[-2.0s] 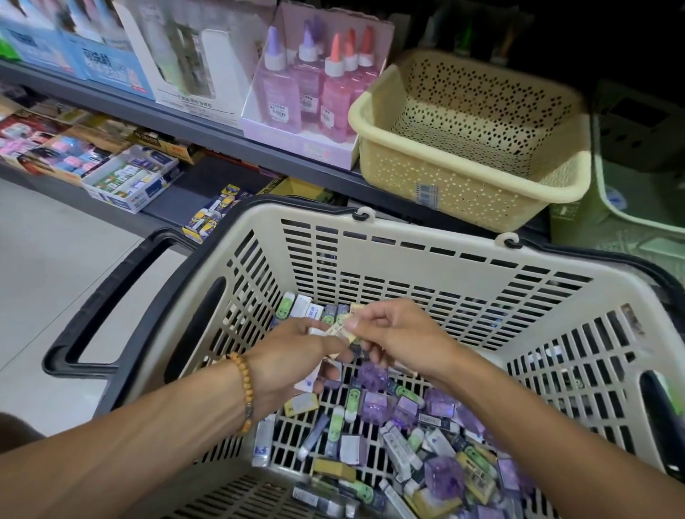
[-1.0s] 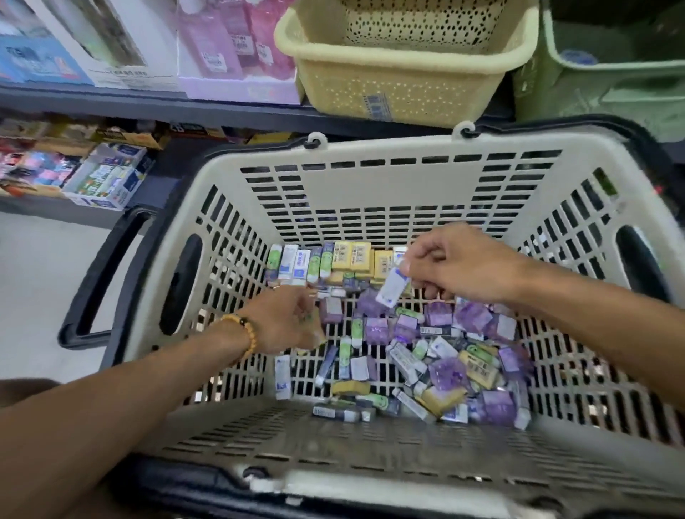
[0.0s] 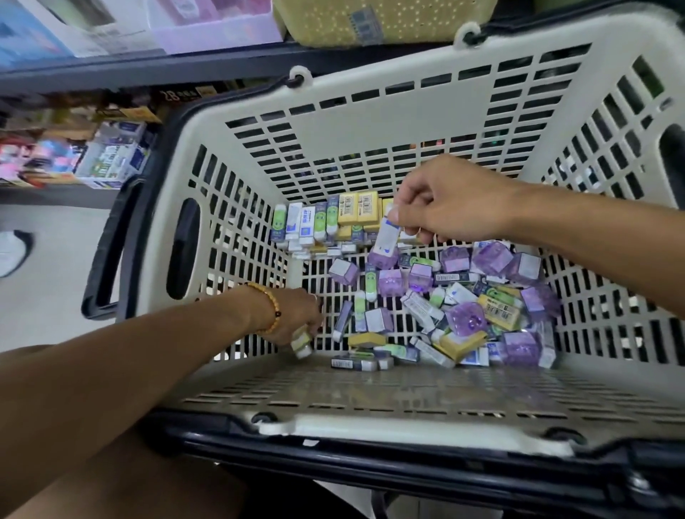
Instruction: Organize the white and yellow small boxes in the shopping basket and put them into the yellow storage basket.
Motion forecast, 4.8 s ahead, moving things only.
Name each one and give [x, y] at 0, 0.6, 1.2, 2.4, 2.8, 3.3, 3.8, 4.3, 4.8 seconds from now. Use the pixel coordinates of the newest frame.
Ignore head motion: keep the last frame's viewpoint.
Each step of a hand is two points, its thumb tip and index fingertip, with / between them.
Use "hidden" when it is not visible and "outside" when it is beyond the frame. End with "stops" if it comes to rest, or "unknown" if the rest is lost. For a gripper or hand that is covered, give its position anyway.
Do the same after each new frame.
white and blue box: [386, 238] [386, 232] [384, 239] hidden [383, 207] stops
yellow box with white label: [301, 341] [361, 336] [358, 341] [306, 243] [305, 235] [304, 226] [304, 223] [266, 250] [260, 237]
white and blue box: [304, 351] hidden hidden [327, 211] [350, 220] [348, 230] [346, 227] [306, 220] hidden
green and grey eraser: hidden hidden hidden [289, 209] [398, 189] [406, 207] [394, 210] stops
green and grey eraser: [353, 365] [353, 365] [360, 366] [347, 207] [326, 235] [326, 245] [326, 252] [292, 275] [288, 258]
left hand: [294, 338]/[313, 331] [367, 364]/[390, 331] [375, 372]/[414, 338] [314, 192]/[355, 208] [354, 217]/[361, 222] [356, 225]/[353, 227] [357, 235]/[353, 230] [307, 267]/[311, 257] [298, 244]/[302, 241]
right hand: [386, 210]/[396, 224] [384, 204]/[396, 219] [383, 215]/[394, 228] [354, 177]/[349, 187] [403, 191]/[398, 182] [409, 198]/[405, 191] [380, 176]/[378, 194] [303, 194]/[308, 209] [284, 233]/[284, 239]

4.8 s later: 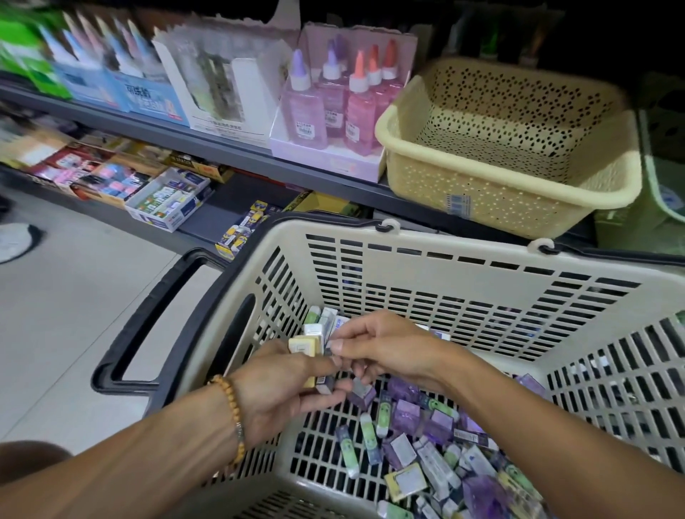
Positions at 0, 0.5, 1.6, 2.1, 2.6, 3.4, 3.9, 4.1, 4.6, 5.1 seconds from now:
yellow box with white label: [304, 347] [287, 347] [358, 333] [367, 331] stops
yellow barcode box: hidden hidden [320, 346] [356, 347] [481, 395] [469, 378] [469, 375] [469, 373] [464, 377] [463, 363]
green and grey eraser: [324, 377] [328, 318] stops
left hand: [344, 371]/[342, 363] [317, 362]/[306, 358] [348, 352]/[345, 355] [369, 370]/[369, 365] [329, 473]/[396, 420] [361, 467]/[383, 435] [431, 500]/[456, 460] [424, 506]/[451, 454] outside/[475, 465] outside/[490, 499]
right hand: [329, 350]/[325, 355] [350, 313]/[337, 314] [364, 327]/[361, 339] [365, 345]/[361, 345] [486, 373]/[487, 382] [474, 357]/[477, 365] [475, 352]/[479, 358] [474, 350]/[477, 358] [466, 356]/[473, 367] [469, 342]/[473, 351]

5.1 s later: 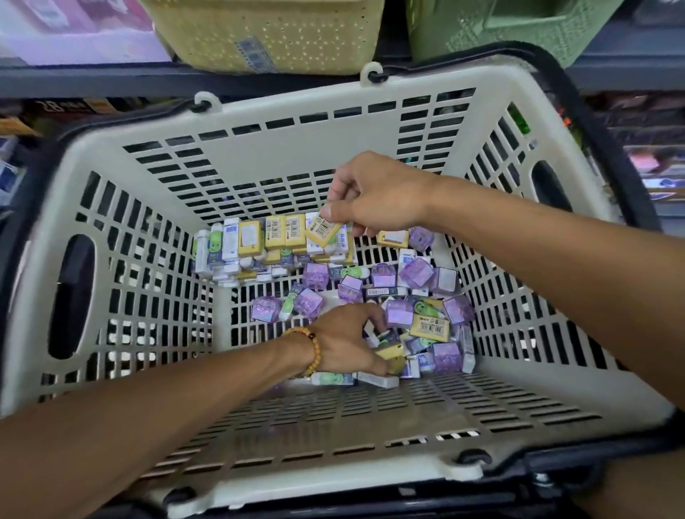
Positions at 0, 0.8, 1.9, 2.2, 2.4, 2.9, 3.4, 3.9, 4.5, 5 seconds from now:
yellow barcode box: [323, 228] [328, 226] [327, 213] [293, 227] [268, 237] [257, 233] [241, 228] hidden hidden hidden
white and blue box: hidden hidden hidden [258, 288] [220, 267] [237, 230] [279, 230] [269, 225] [254, 216] [254, 216]
yellow box with white label: hidden hidden [354, 340] [225, 278] [208, 282] [228, 255] [243, 251] [260, 232] [294, 221] [294, 221]
white and blue box: hidden hidden hidden [240, 326] [211, 312] [234, 285] [228, 285] [247, 280] [248, 267] [248, 271]
left hand: [392, 367]/[387, 331] [346, 371]/[408, 363] [364, 369]/[380, 348] [268, 301]/[270, 288] [227, 273]/[241, 269] [240, 237]/[245, 240] [231, 240]/[238, 244] [248, 233]/[254, 238] [240, 212]/[251, 227] [251, 209]/[256, 222]
right hand: [320, 205]/[332, 213] [325, 206]/[337, 212] [328, 191]/[332, 198] [292, 204]/[300, 221] [279, 218]/[279, 234] [252, 241]/[251, 238] [296, 224]/[293, 231] [260, 219]/[255, 228] [301, 208]/[315, 229] [298, 218]/[284, 214]

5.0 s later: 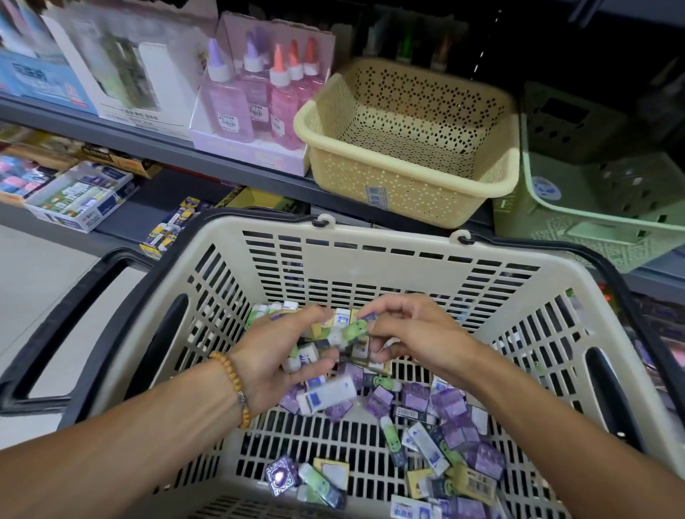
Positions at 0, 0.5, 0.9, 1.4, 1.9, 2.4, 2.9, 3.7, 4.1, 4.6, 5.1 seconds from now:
green and grey eraser: [351, 331] [385, 341] [385, 344] hidden hidden hidden hidden hidden hidden hidden hidden
green and grey eraser: hidden [320, 346] [320, 352] [330, 341] [301, 329] [262, 314] stops
yellow box with white label: hidden hidden hidden hidden [248, 349] [255, 334] [335, 319] [372, 334] [373, 337] [374, 339] [375, 342]
white and blue box: [311, 366] [309, 368] [309, 373] [316, 371] [244, 416] [252, 397] [267, 387] [309, 343] [298, 329] [275, 321] [275, 321]
green and grey eraser: hidden hidden hidden hidden hidden hidden hidden [267, 314] [231, 376] [270, 349] [367, 371]
white and blue box: [326, 395] [265, 440] [265, 440] [265, 440] [265, 440] [265, 440] [265, 440] [265, 440] [265, 440] [265, 440] hidden
left hand: [337, 314]/[328, 320] [329, 305]/[324, 323] [331, 309]/[323, 326] [323, 300]/[335, 333] [253, 355]/[263, 360] [259, 339]/[268, 346] [273, 374]/[282, 346] [299, 330]/[310, 329] [258, 346]/[266, 350] [273, 337]/[270, 336] [273, 493]/[296, 456]
right hand: [368, 329]/[357, 322] [391, 330]/[389, 325] [384, 338]/[391, 335] [334, 345]/[334, 347] [314, 309]/[320, 330] [271, 335]/[272, 341] [347, 312]/[344, 325] [371, 303]/[375, 332] [319, 327]/[315, 333] [286, 327]/[279, 332] [382, 387]/[374, 381]

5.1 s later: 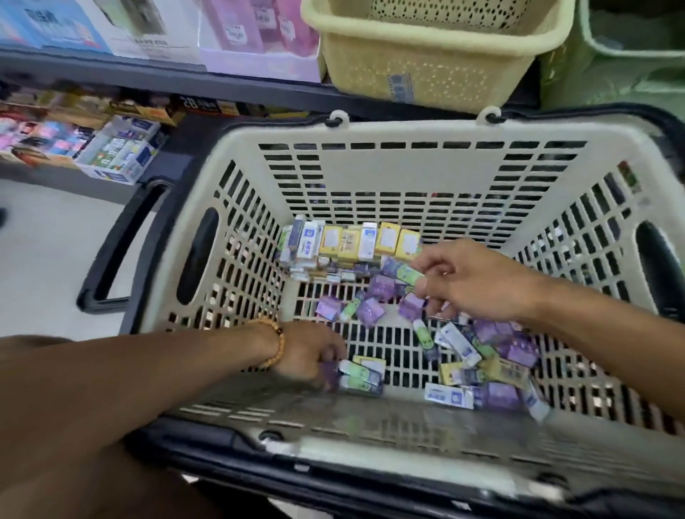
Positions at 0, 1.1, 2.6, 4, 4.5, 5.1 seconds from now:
green and grey eraser: [402, 272] [383, 247] [319, 228] hidden hidden [338, 233]
green and grey eraser: [360, 372] [370, 362] [313, 263] [348, 233] [352, 234] [357, 236]
green and grey eraser: [360, 385] [360, 385] [327, 271] [345, 236] stops
yellow box with white label: [369, 365] hidden hidden [321, 222] [376, 230] [375, 236]
white and blue box: hidden hidden [283, 242] [300, 215] [332, 243] [372, 265]
left hand: [325, 380]/[343, 355] [365, 370]/[376, 359] [318, 270]/[327, 259] [323, 229]/[327, 230] [349, 247]/[347, 245] [368, 286]/[364, 273]
right hand: [417, 285]/[410, 282] [393, 256]/[387, 252] [325, 221]/[326, 231] [364, 234]/[360, 232] [381, 220]/[377, 226] [380, 254]/[380, 262]

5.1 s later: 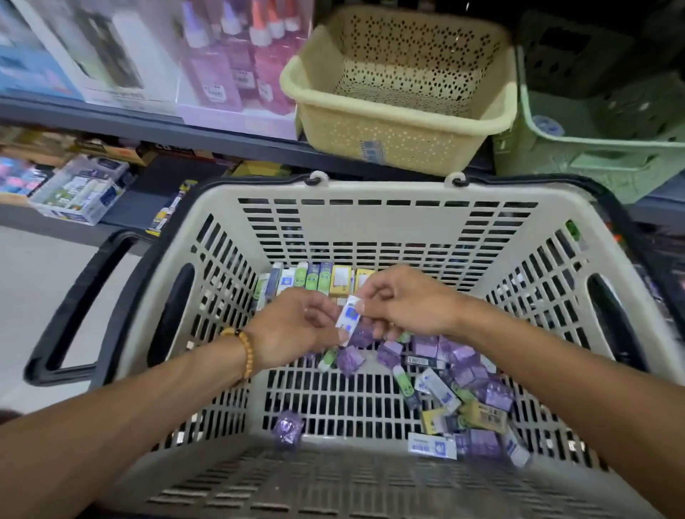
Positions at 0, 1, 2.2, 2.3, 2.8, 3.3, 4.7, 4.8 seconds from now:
white and blue box: [349, 319] [435, 274] [443, 267] [445, 269] [427, 281] [375, 286] stops
white and blue box: [432, 446] [432, 446] [441, 478] [444, 475] [396, 436] [356, 388] [413, 296] [406, 293]
green and grey eraser: hidden hidden [472, 416] [470, 408] [411, 350] [355, 299] [385, 287] [385, 287]
bunch of small white and dark boxes: hidden hidden [451, 440] [450, 433] [394, 388] [347, 337] [322, 288] [326, 288]
left hand: [345, 338]/[341, 325] [428, 398]/[428, 385] [451, 473]/[449, 387] [453, 466]/[446, 382] [406, 423]/[394, 331] [366, 376]/[348, 288] [355, 313]/[337, 291] [357, 314]/[344, 298]
right hand: [356, 306]/[357, 314] [443, 258]/[443, 269] [455, 250]/[449, 259] [458, 252]/[452, 260] [437, 265]/[436, 272] [392, 260]/[387, 278] [426, 285]/[420, 292] [418, 286]/[411, 288]

